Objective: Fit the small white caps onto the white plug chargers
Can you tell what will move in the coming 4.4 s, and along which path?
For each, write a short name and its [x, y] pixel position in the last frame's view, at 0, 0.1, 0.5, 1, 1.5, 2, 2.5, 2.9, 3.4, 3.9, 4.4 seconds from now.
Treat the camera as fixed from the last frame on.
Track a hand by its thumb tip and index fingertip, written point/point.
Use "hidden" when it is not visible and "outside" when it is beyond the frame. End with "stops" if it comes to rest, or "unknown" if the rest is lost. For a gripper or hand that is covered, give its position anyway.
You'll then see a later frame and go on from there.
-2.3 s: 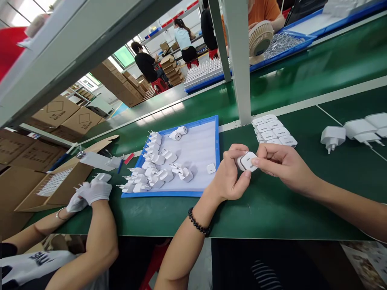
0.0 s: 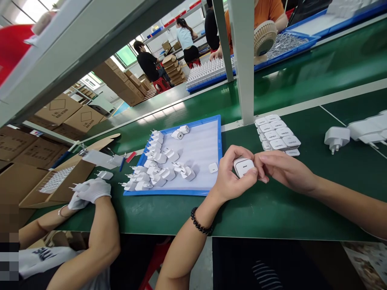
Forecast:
white plug charger: [241, 165] [240, 165] [237, 167] [241, 162] [207, 147] [182, 154] [183, 157] stops
small white cap: [245, 168] [245, 168] [243, 169] [245, 161] [210, 145] [180, 151] hidden hidden hidden hidden hidden
small white cap: [213, 168] [213, 168] [213, 168] [213, 168] [213, 168] [213, 168] [214, 173] [217, 170] [240, 177] [239, 175] [247, 158]
white plug charger: [178, 135] [178, 135] [178, 135] [178, 135] [178, 135] [178, 135] [178, 135] [178, 135] [177, 136] [175, 138] [233, 149]
left hand: [261, 171]/[248, 161] [259, 169]/[247, 163] [247, 158]/[246, 165] [250, 156]/[254, 160] [215, 141]/[213, 139] [183, 161]/[187, 151] [214, 180]/[214, 170] [217, 174]/[215, 177] [187, 139]/[187, 134] [181, 137]/[177, 133] [239, 143]/[233, 131]
right hand: [256, 157]/[264, 178] [255, 158]/[263, 179] [252, 158]/[259, 179] [251, 153]/[256, 173] [246, 158]/[254, 173] [244, 176]/[252, 184] [245, 177]/[253, 184] [242, 178]/[233, 170] [243, 174]/[252, 183] [243, 173]/[248, 182] [247, 155]/[250, 165]

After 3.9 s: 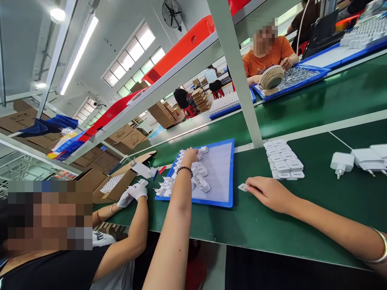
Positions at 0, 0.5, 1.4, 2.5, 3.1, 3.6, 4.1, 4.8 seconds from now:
small white cap: [243, 187] [249, 174] [247, 171] [246, 175] [247, 176] [248, 178] [250, 179] [250, 181]
white plug charger: [198, 155] [236, 166] [239, 174] [239, 177] [240, 177] [240, 178] stops
left hand: [203, 155]/[200, 152] [240, 161]/[239, 153] [247, 179]/[250, 170] [248, 182]/[252, 174] [250, 184]/[253, 173] [250, 185]/[254, 175] [253, 188]/[254, 174] [253, 191]/[257, 177]
right hand: [247, 187]/[253, 195] [250, 172]/[255, 180] [251, 170]/[258, 178] [249, 174]/[259, 184] [247, 178]/[261, 184] [250, 177]/[261, 185] [251, 180]/[263, 186] [249, 181]/[266, 188]

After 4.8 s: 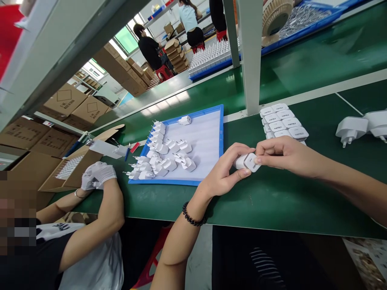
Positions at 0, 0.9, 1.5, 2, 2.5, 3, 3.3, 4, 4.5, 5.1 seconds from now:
small white cap: [252, 162] [251, 162] [237, 171] [244, 174] [247, 173] [241, 172] [239, 178] [239, 175] [242, 177] hidden
white plug charger: [243, 163] [242, 163] [235, 169] [240, 173] [245, 172] [238, 172] [238, 177] [237, 174] [239, 176] [178, 135]
left hand: [254, 173]/[258, 155] [252, 173]/[254, 154] [229, 150]/[243, 165] [234, 154]/[245, 168] [238, 159]/[246, 171] [231, 151]/[241, 166] [232, 156]/[242, 172] [233, 152]/[241, 169] [237, 159]/[241, 172] [187, 127]/[183, 126]
right hand: [249, 161]/[268, 167] [247, 162]/[268, 167] [242, 184]/[257, 183] [240, 184]/[259, 185] [236, 185]/[258, 188] [240, 183]/[253, 185] [241, 180]/[253, 194] [239, 186]/[252, 192] [240, 166]/[244, 187] [246, 151]/[248, 157]

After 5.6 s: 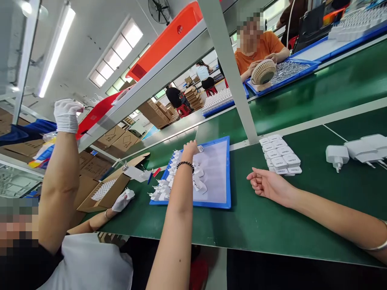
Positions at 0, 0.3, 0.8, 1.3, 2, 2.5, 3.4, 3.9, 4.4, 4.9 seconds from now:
white plug charger: [200, 149] [200, 149] [232, 156] [239, 173] [245, 178] stops
sheet of white caps on clear film: [280, 151] [280, 151] [280, 151] [277, 154] [272, 152] [272, 152] [269, 149] [259, 161] [271, 146] [262, 158]
left hand: [200, 151]/[196, 148] [202, 151]/[200, 149] [227, 161]/[231, 153] [263, 173]/[266, 159] [274, 169]/[275, 173] [281, 170]/[281, 164] [245, 161]/[258, 152] [254, 157]/[261, 167] [251, 167]/[255, 168] [259, 163]/[266, 159]
right hand: [250, 169]/[250, 178] [250, 168]/[249, 178] [256, 156]/[256, 165] [274, 148]/[273, 145] [278, 134]/[277, 139] [277, 137]/[277, 145] [258, 152]/[260, 150] [250, 167]/[254, 166] [262, 154]/[260, 152] [251, 164]/[255, 162]

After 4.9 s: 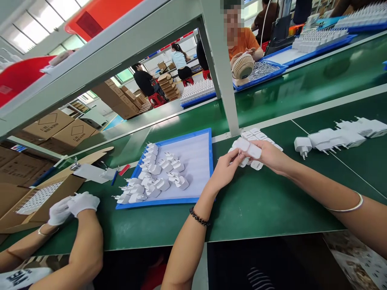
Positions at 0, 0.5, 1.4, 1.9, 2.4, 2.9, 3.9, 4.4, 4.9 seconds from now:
sheet of white caps on clear film: [247, 150] [253, 142] [248, 144] [243, 161] [250, 162] [251, 159] [253, 168] [252, 170] [250, 172]
left hand: [245, 155]/[250, 151] [228, 143]/[236, 151] [237, 152]/[234, 140] [241, 155]/[245, 161] [235, 153]/[233, 164] [238, 157]/[233, 150] [238, 155]/[240, 169] [234, 154]/[235, 155] [233, 149]/[232, 158]
right hand: [238, 156]/[240, 153] [243, 146]/[243, 148] [242, 147]/[245, 148] [239, 162]/[242, 162] [241, 158]/[243, 159] [245, 159]/[239, 155] [245, 167]/[237, 164] [243, 171]/[231, 166] [242, 171]/[228, 168]

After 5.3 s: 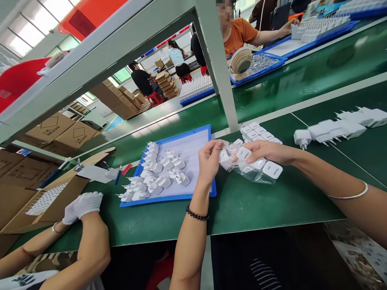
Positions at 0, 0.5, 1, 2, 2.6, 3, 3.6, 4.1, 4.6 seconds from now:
sheet of white caps on clear film: [254, 162] [252, 160] [253, 158] [248, 158] [244, 156] [246, 156] [241, 161] [240, 159] [244, 157]
left hand: [225, 140]/[226, 148] [215, 140]/[217, 146] [231, 144]/[225, 156] [248, 159]/[249, 147] [235, 149]/[231, 152] [233, 150]/[236, 139] [244, 154]/[250, 153] [224, 144]/[228, 153] [241, 151]/[244, 160]
right hand: [246, 164]/[231, 161] [247, 160]/[236, 157] [246, 157]/[235, 153] [239, 161]/[235, 160] [243, 145]/[246, 146] [238, 150]/[242, 156] [237, 154]/[246, 164] [235, 155]/[243, 163] [236, 151]/[242, 158]

